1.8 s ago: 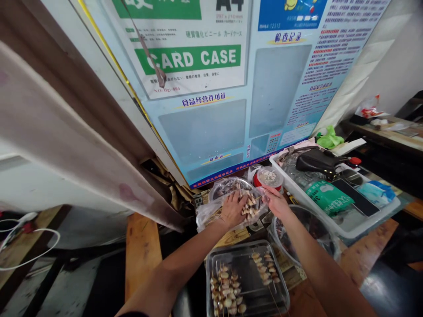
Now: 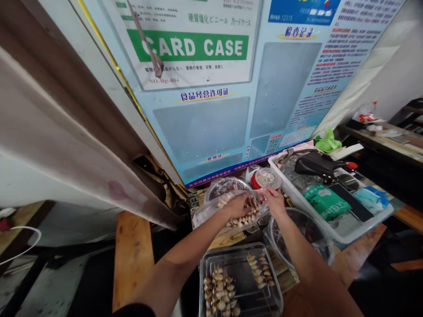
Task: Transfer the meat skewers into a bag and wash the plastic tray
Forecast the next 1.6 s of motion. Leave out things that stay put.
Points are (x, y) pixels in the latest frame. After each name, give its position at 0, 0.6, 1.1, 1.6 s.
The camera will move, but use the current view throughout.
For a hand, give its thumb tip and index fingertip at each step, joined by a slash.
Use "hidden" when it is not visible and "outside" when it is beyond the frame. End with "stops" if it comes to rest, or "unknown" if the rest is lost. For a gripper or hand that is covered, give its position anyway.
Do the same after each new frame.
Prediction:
left hand: (252, 209)/(253, 194) (200, 227)/(194, 213) (203, 222)/(200, 212) (202, 225)/(201, 214)
right hand: (262, 188)/(260, 189) (262, 193)/(264, 189) (269, 290)/(272, 289) (261, 303)/(255, 301)

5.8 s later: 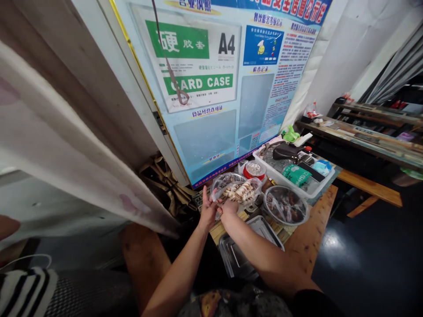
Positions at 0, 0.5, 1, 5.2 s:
clear plastic bag of skewers: (236, 193) (238, 192) (237, 193) (253, 218)
left hand: (221, 200)/(203, 187) (224, 201)/(207, 185) (219, 203)/(204, 190) (221, 226)/(218, 217)

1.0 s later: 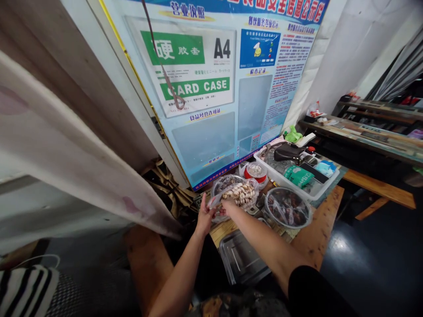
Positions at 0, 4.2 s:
clear plastic bag of skewers: (236, 195) (253, 221)
left hand: (218, 206)/(204, 193) (220, 229)/(217, 220)
right hand: (220, 198)/(219, 200) (257, 263)/(250, 257)

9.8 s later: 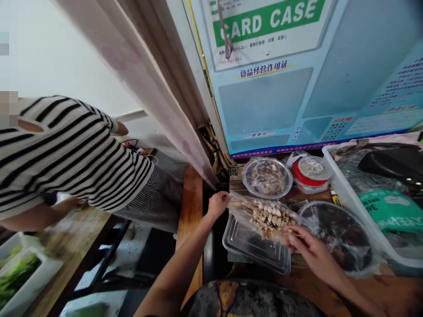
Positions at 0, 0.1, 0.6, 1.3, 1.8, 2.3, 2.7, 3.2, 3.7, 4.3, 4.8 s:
clear plastic bag of skewers: (266, 217) (267, 218) (265, 217) (267, 223) (259, 215) (269, 214) (250, 213) (264, 215) (264, 214) (262, 215) (266, 219)
left hand: (229, 196)/(229, 195) (230, 196)/(230, 195) (232, 196)/(233, 197) (236, 202)/(236, 196) (229, 199)/(233, 196) (234, 201)/(231, 207) (239, 201)/(234, 204) (241, 198)/(237, 200) (229, 196)/(230, 197) (225, 192)/(225, 195) (230, 194)/(232, 191)
right hand: (288, 234)/(283, 230) (304, 234)/(298, 228) (281, 225)/(284, 221) (233, 193)/(231, 197) (243, 237)/(232, 230) (240, 211)/(238, 212) (272, 219)/(274, 211) (311, 225)/(310, 228) (301, 216)/(305, 211) (308, 230)/(308, 217) (314, 231)/(315, 224)

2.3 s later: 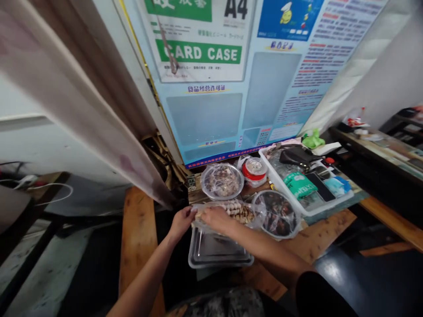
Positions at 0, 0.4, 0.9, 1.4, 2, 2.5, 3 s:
clear plastic bag of skewers: (231, 212) (215, 218) (228, 214) (228, 214) (226, 215) (230, 218) (228, 218)
left hand: (198, 208)/(195, 216) (202, 205)/(198, 211) (204, 202)/(201, 207) (192, 205)/(192, 207) (187, 202)/(186, 206) (192, 203)/(194, 200) (200, 197)/(200, 190)
right hand: (205, 217)/(203, 219) (234, 214)/(235, 206) (262, 207)/(262, 210) (254, 202)/(256, 198) (260, 209)/(258, 200) (263, 209)/(263, 204) (257, 206)/(256, 203)

